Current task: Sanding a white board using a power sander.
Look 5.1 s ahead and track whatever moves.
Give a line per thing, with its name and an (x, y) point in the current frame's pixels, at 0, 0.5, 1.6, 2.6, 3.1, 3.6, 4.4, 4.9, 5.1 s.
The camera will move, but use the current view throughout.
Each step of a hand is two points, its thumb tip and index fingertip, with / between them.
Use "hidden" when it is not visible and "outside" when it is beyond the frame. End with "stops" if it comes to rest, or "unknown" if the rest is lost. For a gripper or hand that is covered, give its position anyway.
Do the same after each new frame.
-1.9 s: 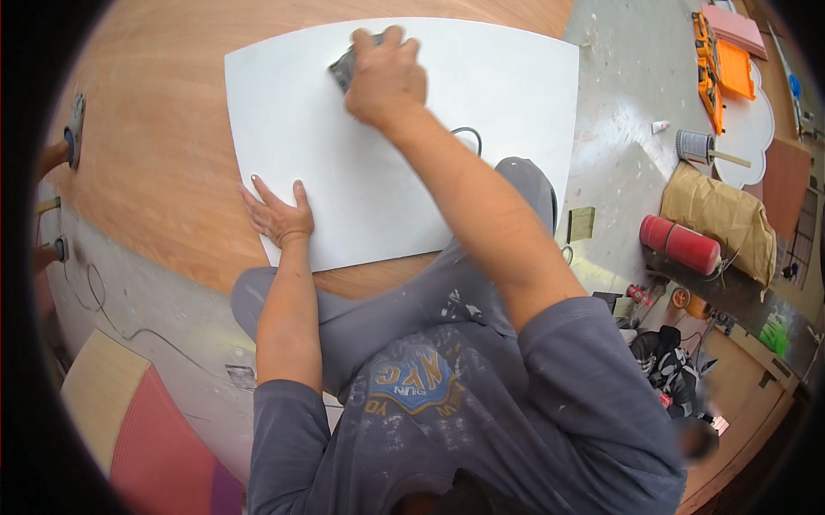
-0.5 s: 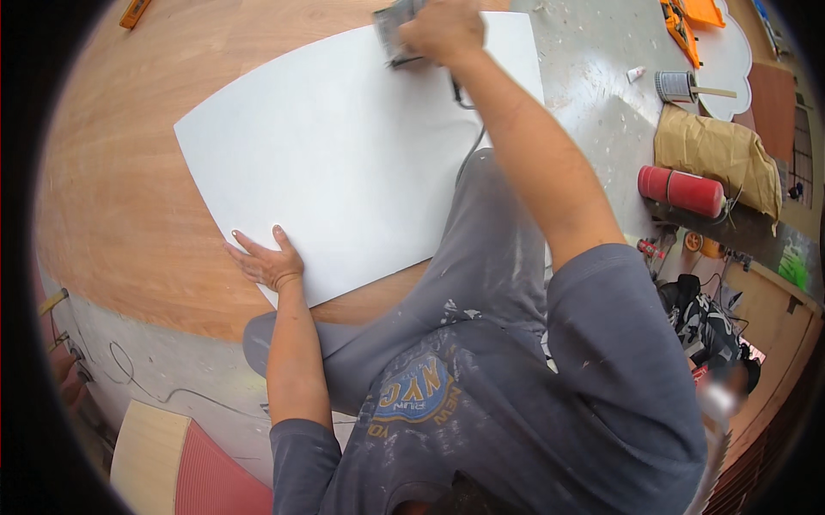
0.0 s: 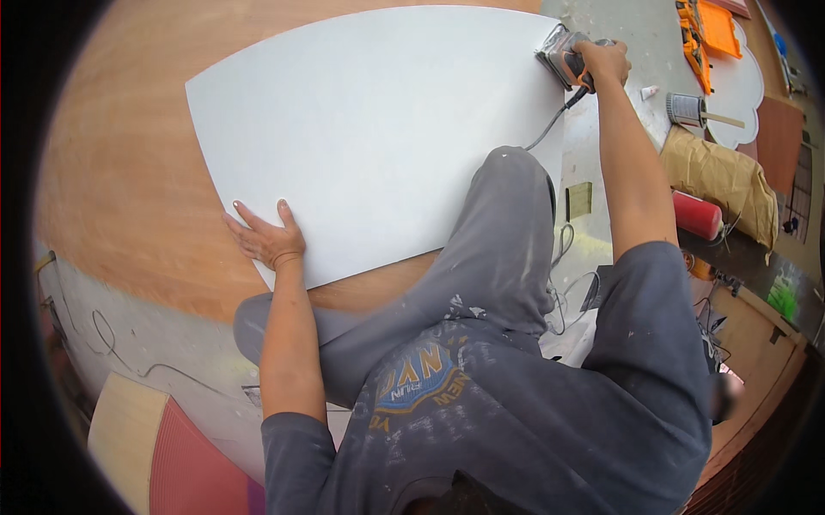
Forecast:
gray and orange power sander: (567, 57) (482, 42) (378, 185) (408, 223) (312, 239) (376, 220) (365, 195) (398, 212) (463, 152)
large white board: (380, 139) (380, 139) (380, 139) (380, 139) (401, 118) (445, 120) (396, 154) (375, 145) (379, 151)
right hand: (577, 47)/(613, 45) (490, 32)/(517, 1) (400, 192)/(365, 174) (438, 225)/(404, 228) (332, 234)/(292, 217) (362, 236)/(341, 208) (370, 187)/(378, 137) (407, 215)/(414, 179) (469, 127)/(512, 90)

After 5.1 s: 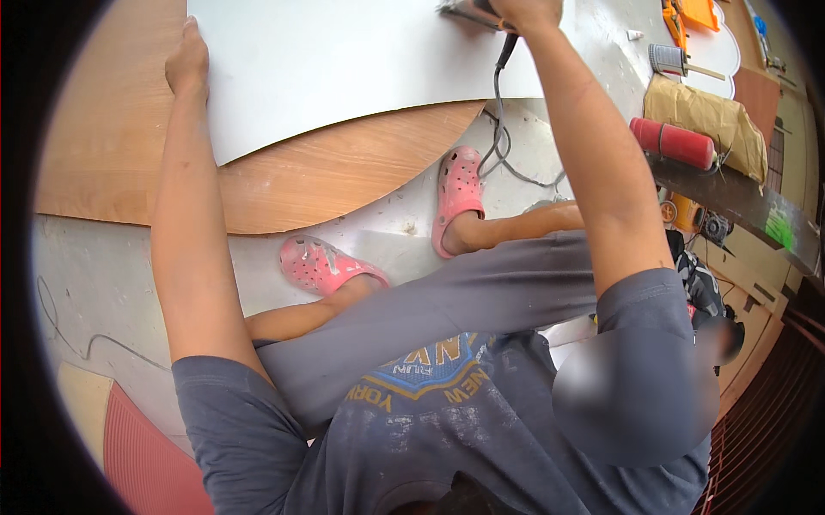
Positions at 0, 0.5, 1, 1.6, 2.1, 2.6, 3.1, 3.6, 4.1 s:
gray and orange power sander: (477, 12) (385, 85) (511, 66) outside (510, 72) outside (552, 29) outside outside
large white board: (361, 49) (344, 47) (349, 45) (368, 24) stops
left hand: (190, 21)/(193, 45) (177, 33)/(183, 59) (184, 30)/(177, 48) (268, 28)/(219, 10) (324, 45)/(308, 0) (287, 32)/outside unknown
right hand: outside (399, 115)/(406, 52) (521, 84)/(533, 42) outside (512, 91)/(532, 48) outside (559, 47)/(573, 7) outside outside

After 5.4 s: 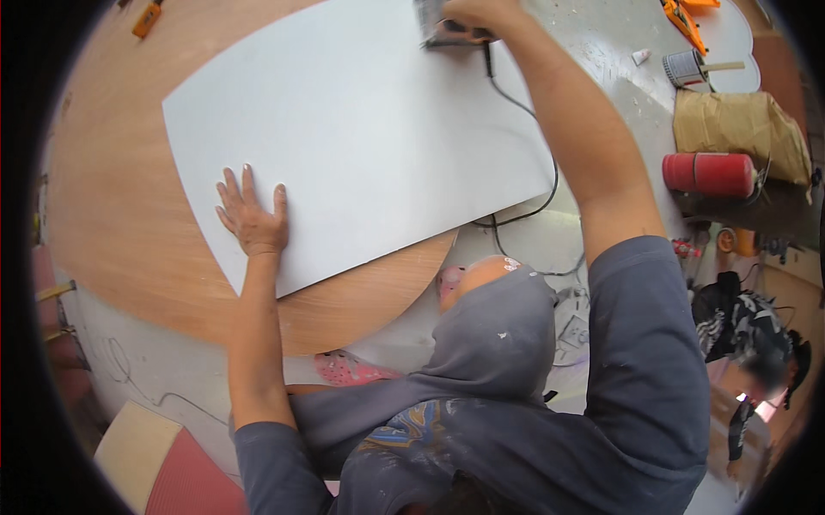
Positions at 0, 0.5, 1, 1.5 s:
gray and orange power sander: (449, 23) (361, 113) (415, 28) (426, 18)
left hand: (279, 184)/(245, 161) (366, 126)/(345, 62) (417, 30)/outside (410, 25)/outside
right hand: (448, 9)/outside (449, 153)/(477, 108) (545, 189)/(552, 184) (468, 256)/(468, 204)

